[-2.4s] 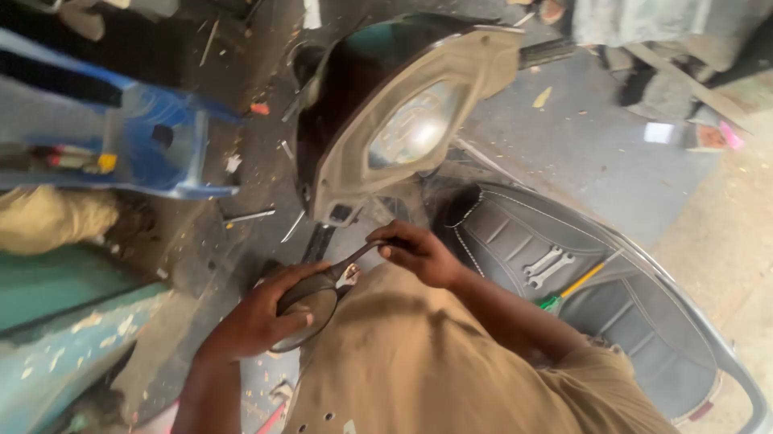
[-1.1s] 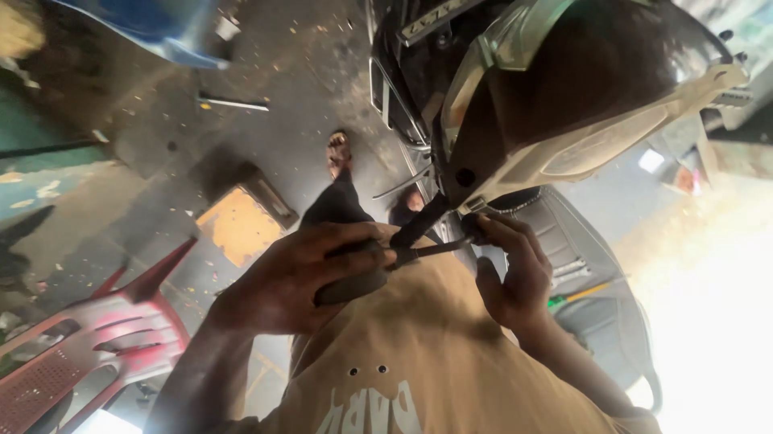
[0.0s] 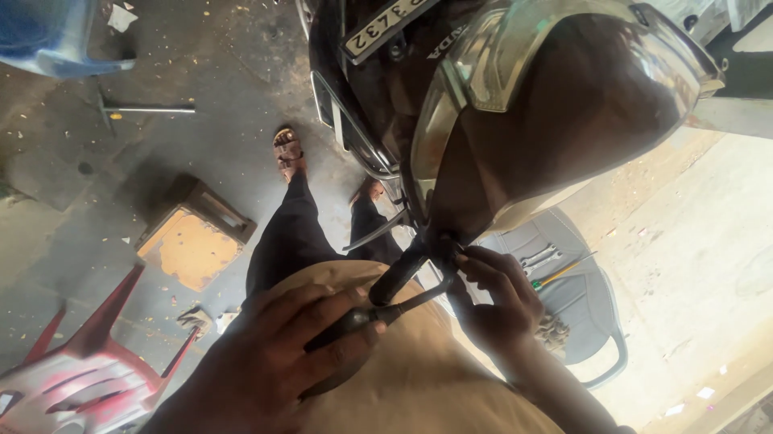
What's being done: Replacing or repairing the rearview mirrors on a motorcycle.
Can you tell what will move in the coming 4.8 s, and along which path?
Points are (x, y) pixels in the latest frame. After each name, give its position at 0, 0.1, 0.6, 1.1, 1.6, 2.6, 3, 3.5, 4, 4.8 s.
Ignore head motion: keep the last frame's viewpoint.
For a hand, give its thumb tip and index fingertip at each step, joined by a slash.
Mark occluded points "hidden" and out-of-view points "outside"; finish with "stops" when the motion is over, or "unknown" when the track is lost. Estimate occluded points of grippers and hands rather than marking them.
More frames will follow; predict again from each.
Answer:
black oval rearview mirror: (338, 347) (340, 344) (394, 325) (457, 357) (621, 149) (591, 117) (306, 238) (306, 308) (545, 241) (465, 341)
left hand: (327, 375)/(373, 334) (339, 370)/(382, 320) (393, 354)/(402, 283) (405, 311)/(423, 248) (467, 212)/(466, 188) (445, 207)/(444, 190) (434, 186)/(418, 154) (438, 212)/(435, 180) (461, 209)/(452, 196) (468, 217)/(427, 166)
right hand: (450, 268)/(464, 257) (446, 265)/(460, 248) (496, 256)/(512, 223) (457, 406)/(477, 363) (680, 168)/(771, 127) (634, 135)/(662, 61) (306, 345)/(284, 272) (369, 377)/(320, 415) (532, 284)/(483, 262) (416, 396)/(429, 355)

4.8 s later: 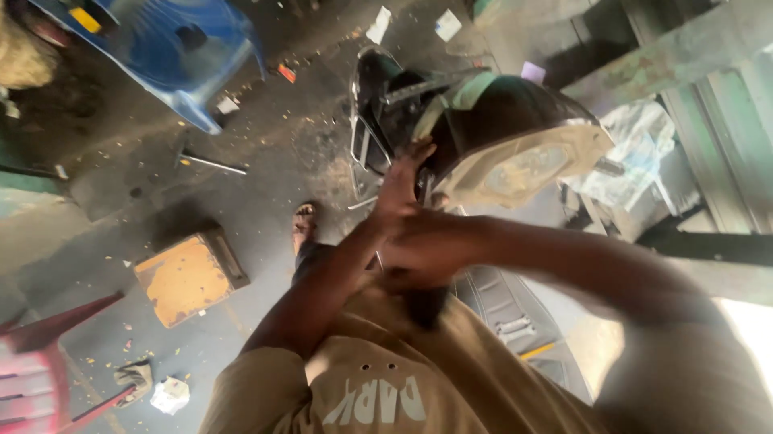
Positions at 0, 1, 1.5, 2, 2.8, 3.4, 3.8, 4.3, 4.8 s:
black oval rearview mirror: (423, 289) (490, 276) (542, 158) (568, 172) (552, 193) (553, 197) (554, 193) (541, 206) (534, 197)
left hand: (450, 199)/(434, 143) (448, 195)/(435, 145) (451, 200)/(447, 155) (442, 185)/(446, 180) (438, 188)/(441, 180) (437, 192)/(441, 180) (436, 190)/(437, 179) (449, 192)/(459, 153) (448, 184)/(455, 171)
right hand: (371, 295)/(390, 283) (441, 272)/(426, 225) (544, 169)/(556, 107) (558, 210)/(584, 132) (541, 225)/(565, 166) (542, 228)/(567, 167) (545, 217)/(563, 168) (533, 241)/(539, 183) (534, 227)/(522, 157)

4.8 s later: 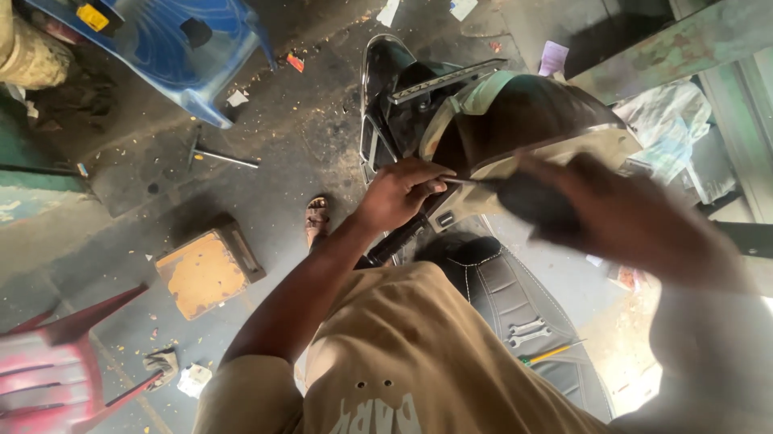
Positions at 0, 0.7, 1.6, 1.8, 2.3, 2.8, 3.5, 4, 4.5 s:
black oval rearview mirror: (537, 201) (410, 99) (511, 198) (341, 233) (443, 277) (500, 196) (339, 248) (464, 272) (525, 135)
scooter handlebar with speedometer cowl: (531, 139) (531, 139) (531, 139) (531, 139) (531, 139) (504, 130) (513, 123) (524, 146) (519, 171)
left hand: (441, 185)/(448, 170) (428, 186)/(426, 178) (432, 192)/(438, 184) (428, 173)/(433, 166) (438, 185)/(439, 164) (410, 234)/(396, 186) (412, 233)/(402, 185) (399, 223)/(400, 178) (387, 220)/(398, 182)
right hand: (537, 237)/(522, 158) (384, 125)/(431, 88) (489, 201)/(511, 185) (404, 332)/(380, 280) (476, 310)/(460, 287) (469, 220)/(489, 176) (371, 222)/(331, 209) (502, 310)/(484, 277) (489, 131)/(496, 120)

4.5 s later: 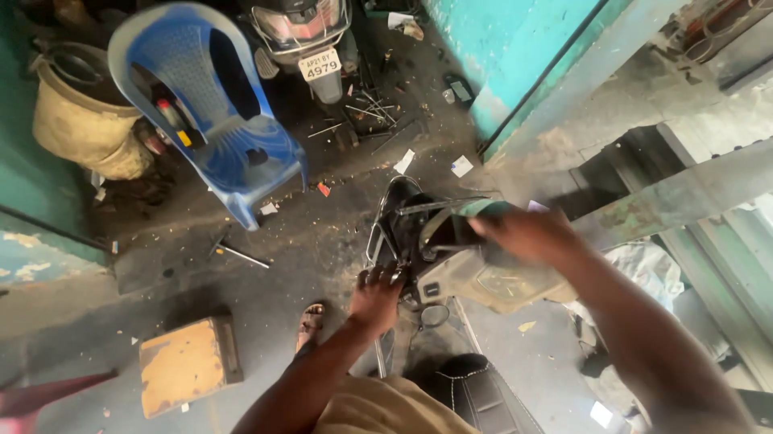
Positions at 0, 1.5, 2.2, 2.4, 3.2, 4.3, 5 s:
black oval rearview mirror: (501, 235) (380, 161) (372, 180) (367, 181) (357, 198) (273, 303) (273, 303)
scooter handlebar with speedometer cowl: (501, 268) (525, 251) (536, 252) (537, 249) (532, 256) (515, 252) (498, 256)
left hand: (389, 301)/(403, 268) (450, 232)/(449, 220) (436, 249)/(396, 248) (433, 248)/(394, 249) (426, 262)/(387, 265) (416, 275)/(401, 265) (386, 274)/(382, 269)
right hand: (474, 227)/(481, 224) (396, 174)/(425, 167) (393, 192)/(424, 177) (390, 192)/(417, 173) (383, 207)/(398, 181) (508, 366)/(501, 355) (532, 360)/(522, 354)

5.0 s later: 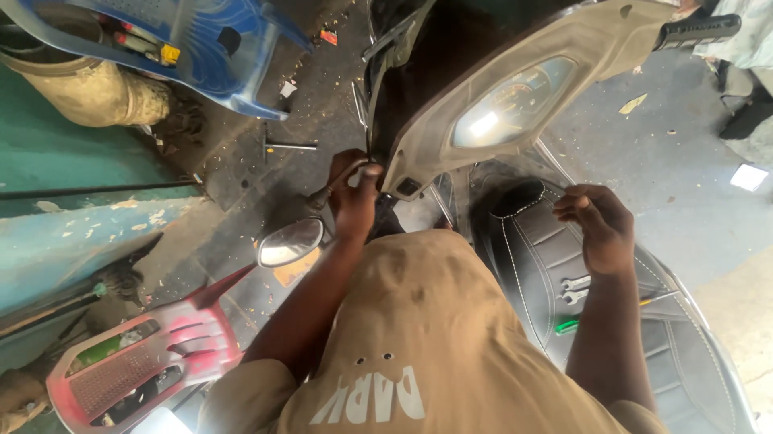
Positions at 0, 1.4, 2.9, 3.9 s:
black oval rearview mirror: hidden (534, 144) (710, 349) (686, 240)
scooter handlebar with speedometer cowl: (501, 87) (470, 101) (564, 191) (564, 191)
left hand: (371, 164)/(368, 158) (417, 188)/(384, 151) (604, 288)/(605, 265) (601, 198)/(609, 199)
right hand: (582, 200)/(572, 193) (531, 145)/(548, 155) (737, 388)/outside (701, 249)/(733, 234)

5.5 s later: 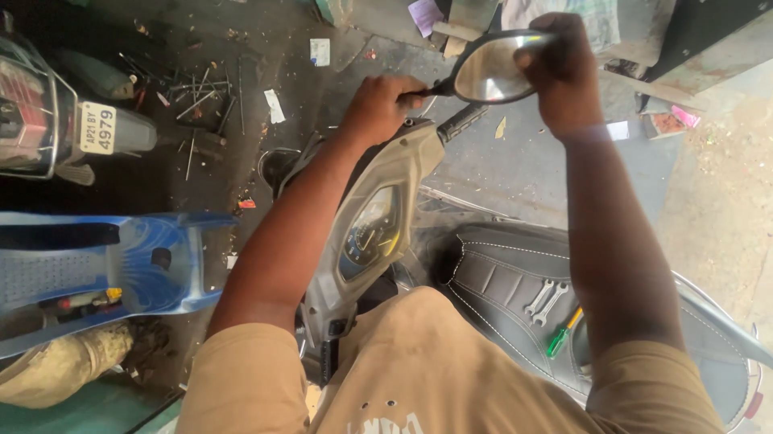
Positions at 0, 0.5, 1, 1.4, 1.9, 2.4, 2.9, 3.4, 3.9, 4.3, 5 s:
black oval rearview mirror: (500, 68) (505, 63) (441, 20) (342, 16) (485, 131) (417, 5) (491, 148) (534, 77) (421, 15) (383, 20) (454, 22)
left hand: (422, 99)/(427, 88) (426, 108)/(432, 100) (428, 107)/(426, 103) (423, 101)/(422, 108) (422, 113)/(425, 103) (414, 109)/(419, 102) (419, 121)/(427, 112) (415, 123)/(422, 115) (413, 123)/(421, 114) (411, 122)/(420, 111) (405, 120)/(418, 100)
right hand: (519, 56)/(539, 33) (520, 48)/(537, 24) (465, 3)/outside (369, 51)/(367, 3) (483, 97)/(454, 85) (430, 62)/(435, 16) (433, 119)/(432, 104) (435, 97)/(428, 93) (424, 88)/(417, 76) (409, 89)/(408, 75) (437, 81)/(430, 74)

